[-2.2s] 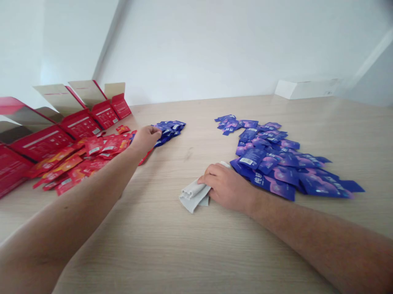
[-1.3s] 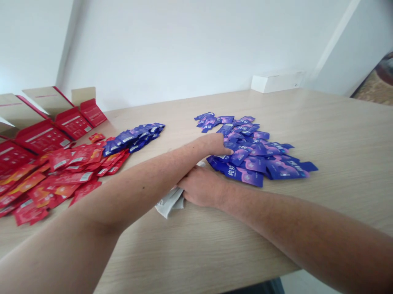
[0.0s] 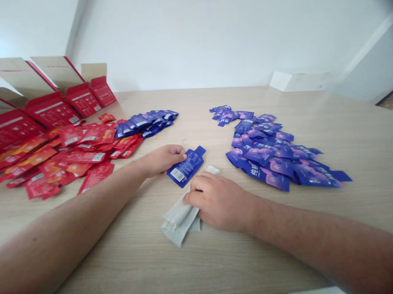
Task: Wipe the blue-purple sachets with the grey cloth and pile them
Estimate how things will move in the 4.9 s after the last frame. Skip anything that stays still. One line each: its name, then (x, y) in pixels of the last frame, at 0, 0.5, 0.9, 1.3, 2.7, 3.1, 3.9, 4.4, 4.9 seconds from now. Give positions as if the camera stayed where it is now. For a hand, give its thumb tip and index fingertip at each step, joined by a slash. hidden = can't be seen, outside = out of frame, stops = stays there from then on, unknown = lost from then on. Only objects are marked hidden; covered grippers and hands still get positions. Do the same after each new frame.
grey cloth: (184, 218) (186, 197) (186, 201) (189, 194) (193, 186) (192, 187) (190, 200) (189, 201) (192, 190)
blue-purple sachet: (186, 167) (187, 174) (184, 180) (186, 177) (198, 165) (198, 164) (187, 179) (187, 178) (199, 164)
left hand: (190, 158)/(185, 162) (193, 167)/(190, 172) (192, 172)/(192, 175) (193, 171)/(192, 174) (198, 169)/(195, 174) stops
right hand: (197, 208)/(189, 205) (199, 190)/(188, 188) (198, 192)/(189, 191) (200, 187)/(190, 186) (204, 184)/(192, 181) (203, 185)/(192, 181) (201, 192)/(191, 190) (201, 193)/(191, 191) (204, 187)/(193, 184)

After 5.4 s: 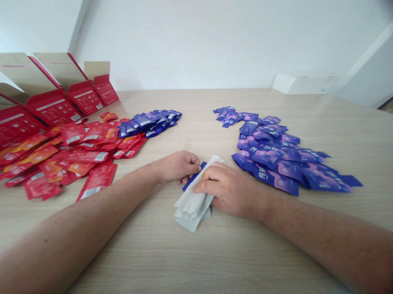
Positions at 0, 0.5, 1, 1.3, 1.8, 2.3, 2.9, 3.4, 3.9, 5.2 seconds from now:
grey cloth: (195, 202) (194, 206) (196, 197) (193, 209) (194, 197) (195, 199) (199, 207) (202, 186) (194, 201) (201, 183)
blue-purple sachet: (192, 178) (192, 180) (198, 171) (193, 179) (199, 170) (195, 174) (195, 179) (194, 174) (192, 178) (202, 165)
right hand: (207, 195)/(197, 192) (205, 199)/(196, 195) (208, 192)/(197, 188) (206, 200)/(196, 198) (209, 191)/(196, 188) (208, 192)/(197, 189) (209, 201)/(202, 195) (210, 186)/(202, 181) (208, 191)/(197, 189) (211, 182)/(200, 180)

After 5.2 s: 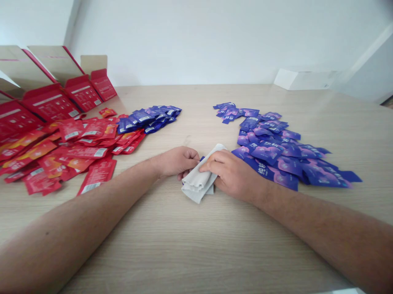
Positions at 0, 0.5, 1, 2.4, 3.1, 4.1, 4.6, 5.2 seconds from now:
grey cloth: (201, 178) (199, 186) (197, 180) (188, 202) (194, 190) (199, 175) (191, 192) (197, 179)
blue-purple sachet: (201, 160) (187, 178) (204, 160) (195, 172) (197, 167) (200, 192) (199, 165) (203, 159)
right hand: (211, 177)/(199, 175) (215, 179)/(200, 177) (209, 181)/(198, 177) (203, 194)/(191, 191) (208, 187)/(197, 183) (214, 175)/(203, 172) (205, 185)/(194, 183) (208, 180)/(197, 176)

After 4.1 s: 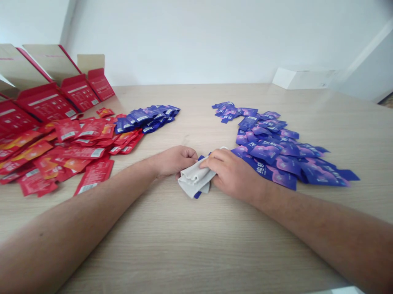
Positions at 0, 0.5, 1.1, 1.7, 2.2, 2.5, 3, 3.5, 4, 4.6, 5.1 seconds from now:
grey cloth: (197, 176) (188, 193) (195, 180) (199, 174) (196, 184) (199, 174) (202, 164) (203, 170) (201, 174) (199, 177) (194, 185)
blue-purple sachet: (198, 193) (197, 165) (201, 159) (190, 189) (198, 166) (191, 186) (180, 165) (181, 186) (181, 183) (188, 191) (200, 198)
left hand: (201, 164)/(197, 168) (200, 166)/(198, 169) (200, 165)/(197, 169) (202, 165)/(197, 169) (200, 164)/(198, 167) (201, 162)/(196, 165) (186, 154)/(181, 156) (196, 173)/(194, 170) (190, 170)/(192, 158) (198, 167)/(192, 169) (199, 168)/(193, 172)
right hand: (212, 176)/(200, 172) (203, 186)/(192, 183) (206, 180)/(195, 176) (214, 169)/(201, 165) (209, 183)/(200, 176) (214, 172)/(203, 167) (218, 164)/(209, 159) (216, 166)/(209, 159) (215, 169)/(206, 162) (214, 170)/(205, 165) (206, 178)/(197, 173)

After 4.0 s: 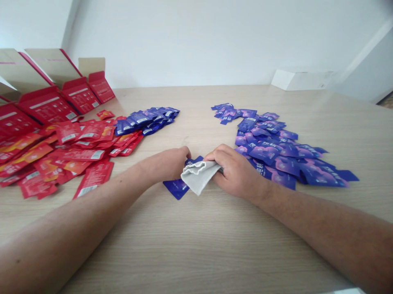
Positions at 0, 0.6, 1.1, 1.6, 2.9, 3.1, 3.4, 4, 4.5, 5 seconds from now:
grey cloth: (200, 175) (198, 178) (193, 187) (188, 198) (190, 186) (183, 209) (187, 194) (188, 193) (189, 191) (184, 210)
blue-purple sachet: (180, 185) (187, 192) (199, 199) (196, 169) (194, 202) (188, 179) (200, 165) (201, 164) (200, 164) (186, 180)
left hand: (189, 171)/(191, 160) (197, 168)/(191, 170) (198, 169)/(192, 173) stops
right hand: (214, 170)/(204, 164) (212, 171)/(204, 166) (205, 179)/(196, 174) (201, 189)/(192, 187) (204, 185)/(192, 180) (199, 197)/(187, 194) (202, 189)/(191, 185) (202, 188)/(191, 184) (203, 188)/(192, 184) (200, 199)/(188, 195)

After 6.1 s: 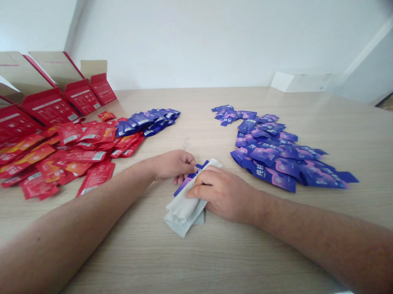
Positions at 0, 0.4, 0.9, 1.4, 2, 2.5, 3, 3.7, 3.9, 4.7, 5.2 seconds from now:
grey cloth: (185, 207) (186, 205) (191, 189) (188, 201) (191, 190) (187, 202) (192, 189) (191, 190) (188, 199) (192, 180) (192, 182)
blue-purple sachet: (187, 181) (187, 181) (194, 205) (192, 174) (201, 165) (192, 175) (195, 205) (195, 207) (196, 171) (190, 196) (143, 118)
left hand: (200, 172)/(194, 175) (200, 172)/(194, 175) (201, 171)/(194, 175) (201, 171)/(194, 175) (201, 170)/(194, 174) (200, 171)/(194, 175) (201, 172)/(194, 174) (200, 172)/(194, 174) (201, 171)/(194, 175) (197, 164)/(191, 167) (136, 113)/(132, 117)
right hand: (203, 196)/(191, 194) (203, 195)/(191, 193) (205, 187)/(194, 183) (205, 192)/(193, 189) (205, 187)/(195, 184) (205, 193)/(192, 190) (206, 185)/(195, 183) (206, 186)/(195, 183) (206, 190)/(194, 187) (211, 177)/(197, 171) (210, 178)/(195, 171)

